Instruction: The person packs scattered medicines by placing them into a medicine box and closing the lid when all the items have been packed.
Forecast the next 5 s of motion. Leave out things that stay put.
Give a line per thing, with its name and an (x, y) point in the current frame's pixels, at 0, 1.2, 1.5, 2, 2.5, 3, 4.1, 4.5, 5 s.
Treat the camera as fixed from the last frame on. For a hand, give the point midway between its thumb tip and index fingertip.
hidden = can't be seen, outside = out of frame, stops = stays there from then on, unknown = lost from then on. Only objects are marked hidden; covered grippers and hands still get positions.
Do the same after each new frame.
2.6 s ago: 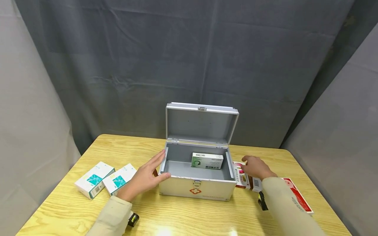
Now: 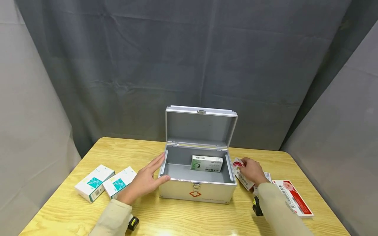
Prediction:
white medicine carton with red swirl: (243, 174) (246, 174) (247, 173) (249, 170) (249, 169) (249, 170) (236, 162) (229, 157) (217, 156)
right hand: (244, 163) (248, 163) (250, 161) (252, 158) (252, 157) (253, 159) (238, 153) (232, 152) (217, 151)

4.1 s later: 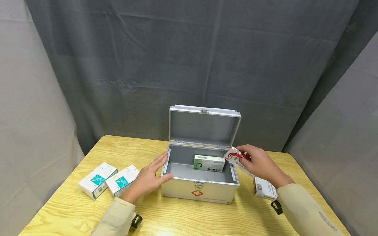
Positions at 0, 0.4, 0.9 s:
white medicine carton with red swirl: (239, 162) (232, 158) (220, 156)
right hand: (241, 154) (235, 152) (220, 151)

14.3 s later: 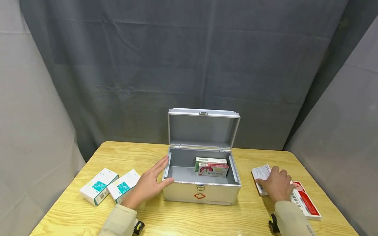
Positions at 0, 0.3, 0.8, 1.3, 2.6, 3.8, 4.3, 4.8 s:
white and orange medicine carton with barcode: (263, 180) (262, 178) (261, 178) (261, 178) (264, 179) (261, 173) (258, 170) (251, 166)
right hand: (268, 175) (268, 170) (265, 169) (266, 170) (270, 169) (270, 160) (264, 157) (256, 154)

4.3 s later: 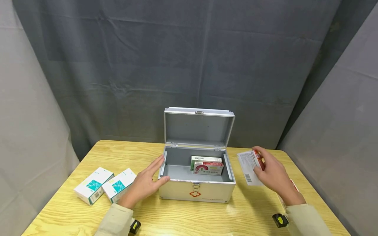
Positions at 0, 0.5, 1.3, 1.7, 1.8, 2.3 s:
white and orange medicine carton with barcode: (252, 168) (245, 163) (231, 158) (222, 159) (220, 158) hidden
right hand: (258, 156) (250, 152) (236, 148) (227, 151) (225, 151) unknown

